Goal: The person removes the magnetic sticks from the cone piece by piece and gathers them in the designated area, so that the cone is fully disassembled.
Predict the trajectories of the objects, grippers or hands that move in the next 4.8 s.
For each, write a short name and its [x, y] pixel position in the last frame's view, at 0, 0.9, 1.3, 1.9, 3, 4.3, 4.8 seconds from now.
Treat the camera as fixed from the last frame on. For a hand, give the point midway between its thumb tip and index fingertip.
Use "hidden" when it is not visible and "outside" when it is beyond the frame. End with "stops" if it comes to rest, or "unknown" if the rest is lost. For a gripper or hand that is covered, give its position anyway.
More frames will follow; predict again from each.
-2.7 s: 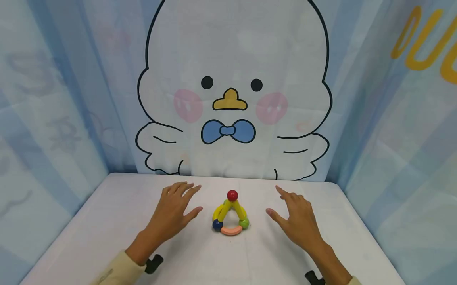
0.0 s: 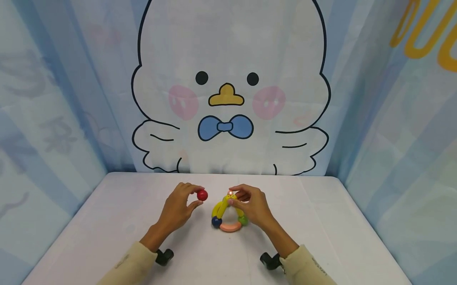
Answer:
red magnetic ball: [202, 195] [176, 203] [176, 204] hidden [173, 203] stops
straight yellow magnetic stick: [222, 208] [222, 208] [222, 208] [222, 208] [223, 205] [203, 212] [200, 219]
left hand: [204, 196] [177, 203] [178, 204] [193, 199] [227, 199] [198, 206] [190, 219]

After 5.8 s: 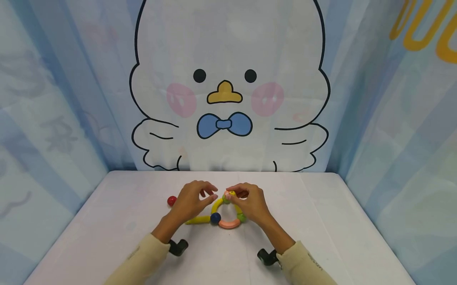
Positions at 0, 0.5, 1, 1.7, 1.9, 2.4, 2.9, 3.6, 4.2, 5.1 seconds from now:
straight yellow magnetic stick: [199, 220] [199, 220] [199, 220] [199, 220] [199, 220] [199, 220] [199, 219] [199, 218] [201, 216] [185, 218]
straight yellow magnetic stick: [238, 208] [243, 208] [244, 206] [245, 202] [250, 204] [256, 213] [256, 216] [259, 216] stops
straight pink magnetic stick: [227, 194] [228, 193] [228, 205] [228, 209] stops
left hand: [218, 194] [229, 191] [229, 208] [230, 218] [230, 218] [230, 219] [218, 214] [205, 218] [204, 219] [185, 220]
right hand: [227, 192] [229, 193] [234, 192] [246, 193] [254, 196] [268, 212] [267, 217] [232, 209] [214, 215] [215, 215]

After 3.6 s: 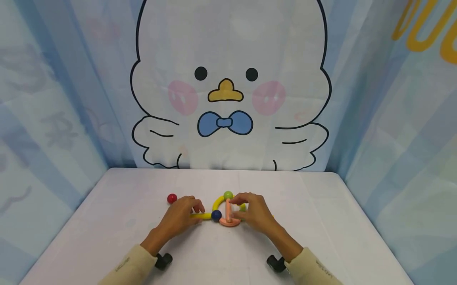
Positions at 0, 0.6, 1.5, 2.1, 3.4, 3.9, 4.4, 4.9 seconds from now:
straight yellow magnetic stick: [201, 216] [203, 214] [186, 216] [162, 212] [156, 209] stops
left hand: [205, 216] [204, 217] [185, 218] [162, 213] [187, 209] [216, 213] [232, 217] [219, 206]
right hand: [232, 208] [214, 213] [215, 213] [215, 214] [223, 200] [230, 190] stops

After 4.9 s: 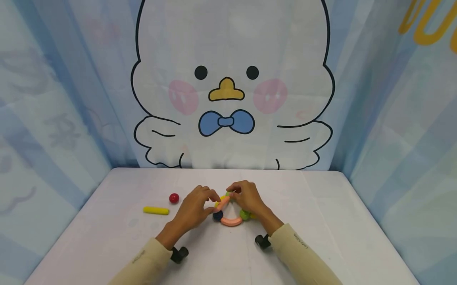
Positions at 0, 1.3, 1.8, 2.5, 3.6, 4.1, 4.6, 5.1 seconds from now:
straight pink magnetic stick: [223, 203] [217, 202] [208, 208] [177, 217] [159, 225] stops
left hand: [220, 206] [214, 205] [206, 211] [174, 219] [159, 221] [186, 214] [216, 211] [240, 213]
right hand: [230, 191] [230, 192] [230, 192] [230, 192] [230, 192] [234, 192] [245, 203] [253, 215]

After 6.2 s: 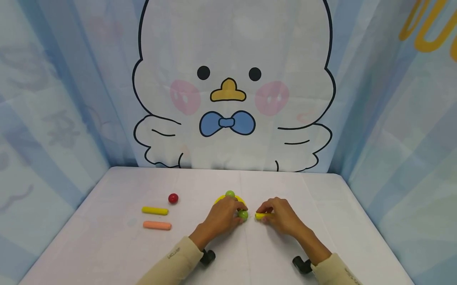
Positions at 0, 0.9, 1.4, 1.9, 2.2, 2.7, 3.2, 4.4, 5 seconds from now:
straight yellow magnetic stick: [263, 215] [293, 208] [295, 209] stops
curved pink magnetic stick: [232, 223] [232, 223] [232, 223] [232, 223] [230, 222] [228, 223] [234, 224] [259, 230] [259, 226]
left hand: [245, 215] [247, 216] [237, 212] [223, 211] [225, 214] [225, 213] [225, 212] [214, 202] [236, 206]
right hand: [261, 216] [291, 207] [281, 205] [249, 213] [235, 218] [229, 222] [238, 212] [249, 211] [256, 209]

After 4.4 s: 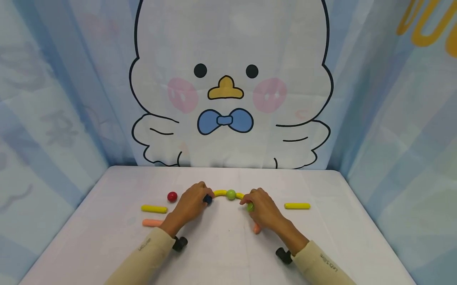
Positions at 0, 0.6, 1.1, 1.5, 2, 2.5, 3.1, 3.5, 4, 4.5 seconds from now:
curved pink magnetic stick: [257, 227] [258, 224] [257, 222] [258, 224] [270, 223] [293, 221] [314, 223] stops
chain of curved yellow sticks with green and blue balls: [231, 195] [233, 195] [225, 192] [228, 192] [227, 192] [226, 193] [226, 192] [236, 190] [244, 192] [246, 193]
left hand: [213, 200] [234, 203] [252, 207] [254, 207] [253, 206] [252, 209] [251, 210] [248, 211] [245, 213] [244, 212]
right hand: [247, 208] [255, 207] [256, 216] [257, 218] [265, 216] [290, 213] [310, 215] [313, 216] [301, 206] [269, 203]

